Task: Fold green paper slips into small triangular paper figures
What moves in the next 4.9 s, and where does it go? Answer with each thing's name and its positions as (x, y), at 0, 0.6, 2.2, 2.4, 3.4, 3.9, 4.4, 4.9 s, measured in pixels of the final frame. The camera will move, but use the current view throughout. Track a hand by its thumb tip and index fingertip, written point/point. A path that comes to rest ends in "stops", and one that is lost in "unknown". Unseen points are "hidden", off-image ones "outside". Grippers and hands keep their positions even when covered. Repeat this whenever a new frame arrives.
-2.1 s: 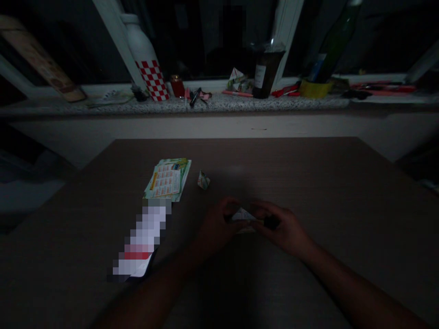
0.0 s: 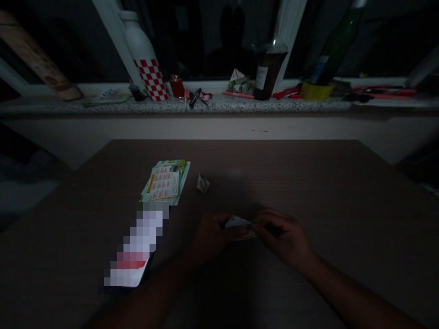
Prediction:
green printed paper slip: (240, 227) (242, 230) hidden hidden hidden (249, 225) (241, 212) (246, 244)
left hand: (247, 230)/(242, 230) (250, 235)/(246, 232) (251, 243)/(253, 243) (252, 244)/(253, 244) (251, 248)/(252, 248) (238, 233)/(242, 225) (240, 219)/(241, 231) (246, 246)/(248, 250)
right hand: (254, 226)/(253, 230) (256, 227)/(262, 243) (261, 247)/(255, 245) (264, 247)/(255, 246) unknown

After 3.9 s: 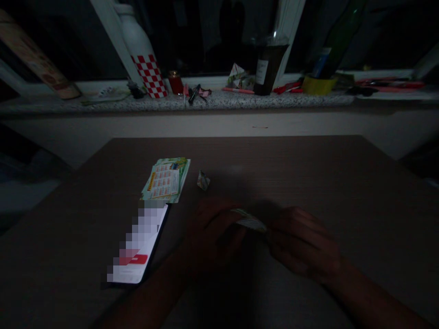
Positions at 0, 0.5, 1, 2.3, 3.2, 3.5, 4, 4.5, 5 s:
green printed paper slip: (250, 221) (241, 209) (247, 241) (238, 254) (243, 255) (244, 237) (245, 233) (252, 233) (256, 232)
left hand: (239, 229)/(243, 222) (241, 216)/(242, 228) (247, 243)/(249, 246) (248, 233)/(247, 235) (252, 246)/(250, 252) (251, 236)/(249, 240) (249, 228)/(245, 239) (250, 239)/(254, 230) (250, 237)/(256, 236)
right hand: (269, 241)/(267, 244) (255, 247)/(253, 242) (261, 229)/(259, 228) (261, 249)/(251, 235) (256, 246)/(266, 261) (258, 237)/(262, 250) (260, 233)/(258, 237) (262, 237)/(256, 233) (265, 242)/(261, 236)

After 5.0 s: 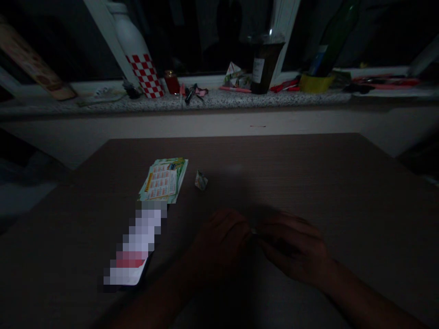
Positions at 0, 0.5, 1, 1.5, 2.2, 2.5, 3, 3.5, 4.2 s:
green printed paper slip: (252, 232) (253, 231) (254, 230) (259, 237) (258, 239) (258, 240) (256, 225) (250, 221) (245, 226)
left hand: (247, 237)/(252, 236) (253, 247)/(261, 247) (246, 235)/(251, 236) (252, 241)/(256, 243) (256, 247)/(256, 249) (252, 243)/(254, 247) (247, 238)/(252, 229) (238, 217)/(242, 217) (237, 241)/(236, 221)
right hand: (262, 241)/(258, 236) (262, 244)/(264, 247) (275, 239)/(273, 240) (267, 240)/(268, 245) (261, 252)/(262, 253) (263, 250)/(265, 255) (271, 238)/(271, 244) (274, 219)/(276, 225) (260, 238)/(254, 232)

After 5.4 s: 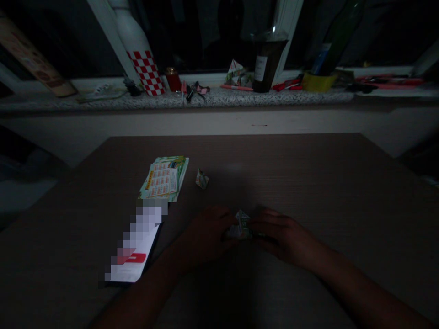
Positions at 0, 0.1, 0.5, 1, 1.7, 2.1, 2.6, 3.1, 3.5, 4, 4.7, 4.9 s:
left hand: (236, 242)/(237, 229) (237, 242)/(238, 230) (237, 236)/(238, 233) (239, 231)/(239, 231) (237, 226)/(238, 228) (237, 226)/(238, 227) (239, 223)/(238, 225) (239, 224)/(239, 224) (238, 224)/(238, 224) (238, 225)/(238, 226) stops
right hand: (254, 241)/(246, 237) (254, 242)/(248, 239) (255, 239)/(248, 238) (256, 230)/(243, 225) (255, 227)/(239, 217) (254, 229)/(234, 214) (251, 227)/(235, 215) (248, 227)/(234, 215) (263, 229)/(238, 215) (265, 231)/(240, 213) (259, 231)/(241, 219) (258, 231)/(243, 220)

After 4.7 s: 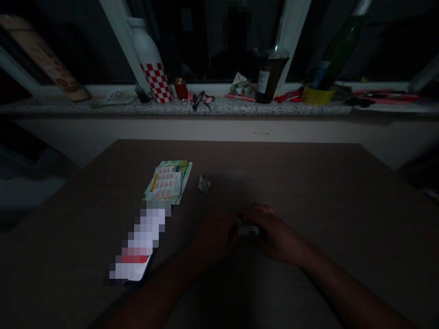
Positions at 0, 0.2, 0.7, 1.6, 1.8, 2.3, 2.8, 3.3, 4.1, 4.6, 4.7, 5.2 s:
green printed paper slip: (247, 228) (247, 227) (247, 228) (248, 228) (248, 229) (249, 231) (249, 230) (253, 223) (255, 226) (254, 229) stops
left hand: (237, 231)/(237, 232) (237, 233)/(237, 232) (236, 232)/(236, 232) (237, 232)/(236, 233) (237, 232)/(236, 233) (238, 235)/(237, 234) (239, 235)/(238, 234) (242, 224)/(240, 214) (250, 228)/(249, 231) (239, 218)/(237, 228) (238, 218)/(236, 227) (242, 217)/(242, 226)
right hand: (257, 236)/(241, 223) (257, 236)/(243, 225) (255, 238)/(242, 224) (254, 238)/(244, 227) (254, 238)/(246, 228) (252, 240)/(243, 223) (250, 239)/(243, 221) (252, 226)/(260, 216) (252, 228)/(266, 217) (252, 231)/(262, 214) (252, 232)/(262, 213) (254, 233)/(258, 215)

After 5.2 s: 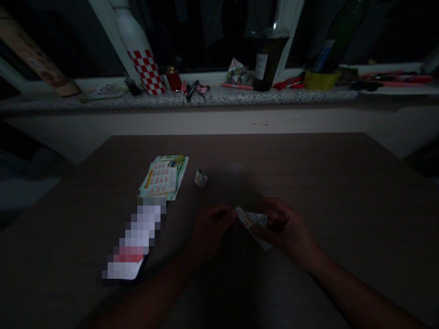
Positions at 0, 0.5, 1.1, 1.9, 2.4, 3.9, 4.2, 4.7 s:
green printed paper slip: (254, 225) (255, 243) (259, 253) (256, 254) (261, 241) (267, 224) (260, 216) (265, 223)
left hand: (238, 211)/(239, 221) (246, 219)/(244, 227) (246, 227)/(244, 229) (249, 230)/(248, 233) (256, 238)/(253, 242) (258, 248)/(259, 235) (246, 231)/(245, 227) (242, 229)/(248, 224)
right hand: (252, 229)/(255, 209) (249, 227)/(249, 233) (251, 228)/(259, 242) (251, 226)/(259, 241) (257, 217)/(264, 232) (269, 203)/(275, 218) (276, 206)/(266, 205) (257, 232)/(257, 224)

